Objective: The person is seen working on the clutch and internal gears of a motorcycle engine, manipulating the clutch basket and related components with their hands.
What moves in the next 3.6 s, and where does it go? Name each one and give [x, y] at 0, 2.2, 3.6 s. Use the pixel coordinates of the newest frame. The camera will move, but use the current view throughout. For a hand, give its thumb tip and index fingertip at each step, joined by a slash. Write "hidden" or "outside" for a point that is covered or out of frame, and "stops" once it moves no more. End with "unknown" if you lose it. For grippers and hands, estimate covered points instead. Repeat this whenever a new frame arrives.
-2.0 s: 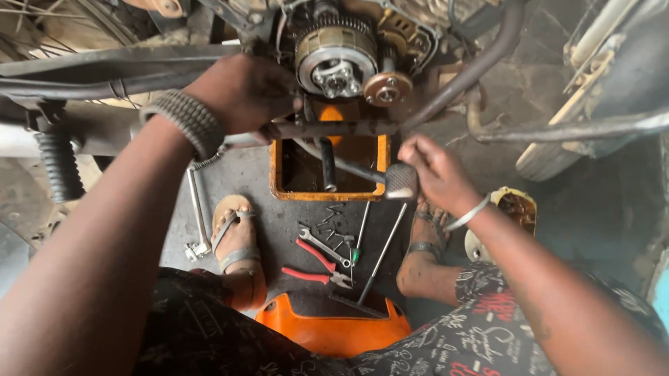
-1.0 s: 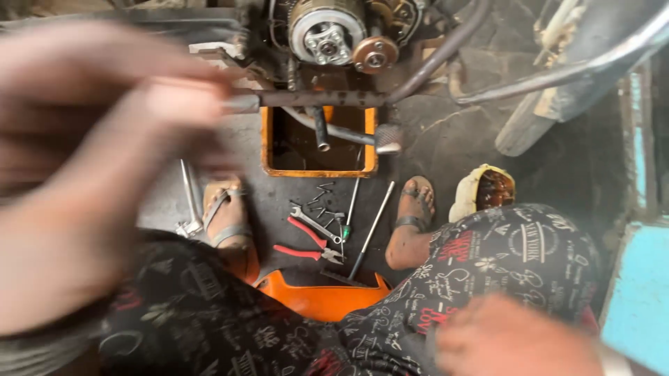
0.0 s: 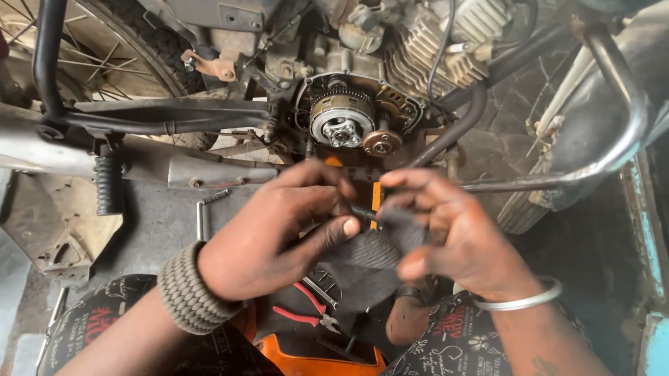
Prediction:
grey cloth rag: [371, 256] [290, 276] [321, 174]
left hand: [357, 232]/[341, 228] [392, 229]/[354, 158] [348, 161]/[336, 158]
right hand: [414, 241]/[393, 185] [380, 245]/[444, 109] [497, 212]/[386, 106]

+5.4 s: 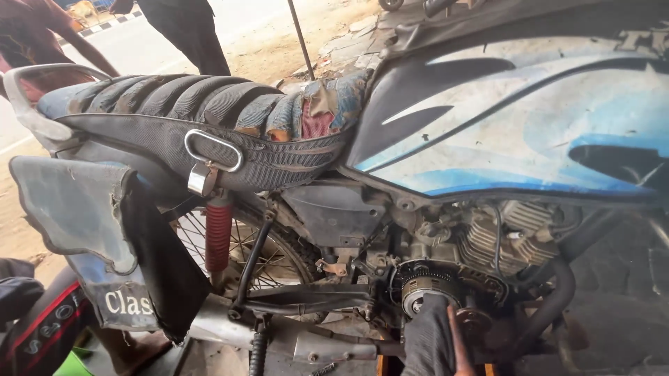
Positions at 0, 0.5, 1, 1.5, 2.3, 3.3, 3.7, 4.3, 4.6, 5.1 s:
grey cloth rag: hidden [403, 320] [431, 328] [380, 331] [407, 368] [388, 350] [400, 332] [403, 348] [395, 323] [383, 342]
right hand: [426, 349]/[424, 330] [450, 346]/[442, 323] [466, 345]/[465, 318] outside/[412, 347] outside outside/[385, 289] outside/[345, 342] outside [460, 312]/[388, 357] [463, 324]/[398, 330]

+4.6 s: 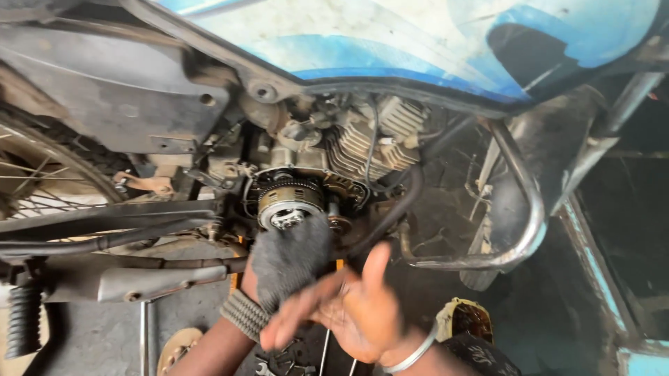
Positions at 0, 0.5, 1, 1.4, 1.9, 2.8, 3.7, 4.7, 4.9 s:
grey cloth rag: [291, 261] [279, 292] [307, 284] [322, 305] [277, 295] [328, 272] [354, 236] [389, 222] [365, 251]
left hand: [313, 258]/[312, 250] [324, 273]/[301, 288] [329, 263]/[301, 276] [352, 283]/[331, 256] [305, 319]/[298, 214] [332, 313]/[349, 257] [303, 315]/[314, 307] [340, 338]/[346, 238] [343, 328]/[334, 227]
right hand: [387, 251]/[294, 327] [410, 278]/[307, 289] [398, 255]/[295, 295] [379, 281]/[331, 209] [319, 350]/[290, 215] [332, 301]/[337, 298] [363, 207]/[357, 182] [381, 240]/[380, 227] [356, 276]/[360, 233]

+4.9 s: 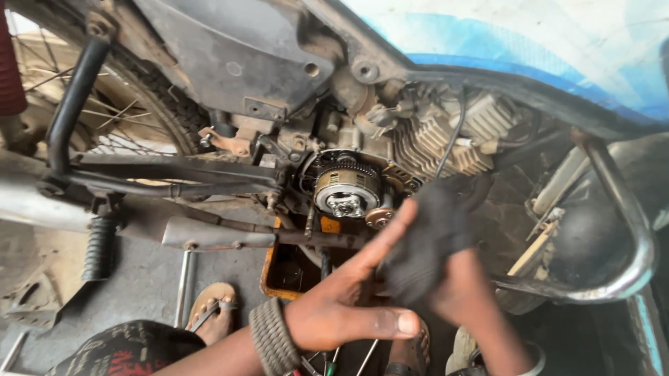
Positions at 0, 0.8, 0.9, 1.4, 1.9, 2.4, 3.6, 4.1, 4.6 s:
grey cloth rag: [429, 242] [399, 274] [397, 276] [381, 277] [376, 269] [366, 270] [382, 263] [396, 305] [440, 217]
left hand: [419, 322]/[412, 211] [318, 157]/[325, 151] [318, 156]/[325, 149] [325, 147]/[326, 153] [327, 148]/[332, 148] [320, 152]/[326, 159] [300, 237]/[301, 212] [378, 270]/[425, 235] [390, 264]/[388, 179]
right hand: [413, 266]/[427, 223] [416, 282]/[404, 249] [412, 283]/[400, 249] [394, 289]/[377, 255] [387, 281]/[370, 244] [379, 280]/[359, 243] [396, 283]/[381, 231] [385, 305]/[389, 278] [428, 232]/[438, 190]

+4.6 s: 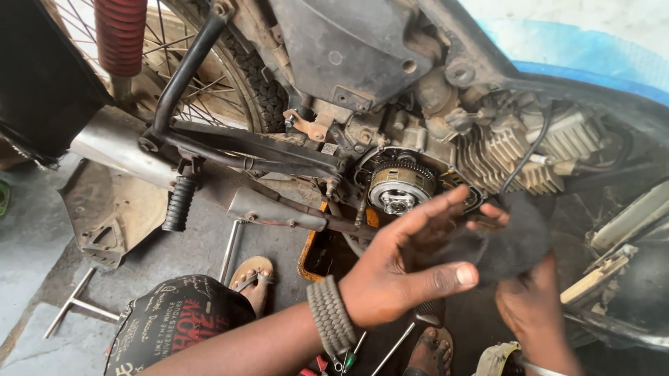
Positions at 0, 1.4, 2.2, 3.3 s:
grey cloth rag: [502, 242] [435, 328] [501, 260] [468, 295]
left hand: [469, 277]/[469, 195] [496, 301]/[530, 252] [505, 284]/[517, 235] [439, 193]/[436, 169]
right hand: [488, 255]/[502, 215] [439, 319]/[434, 277] [485, 257]/[492, 232] [458, 289]/[464, 259]

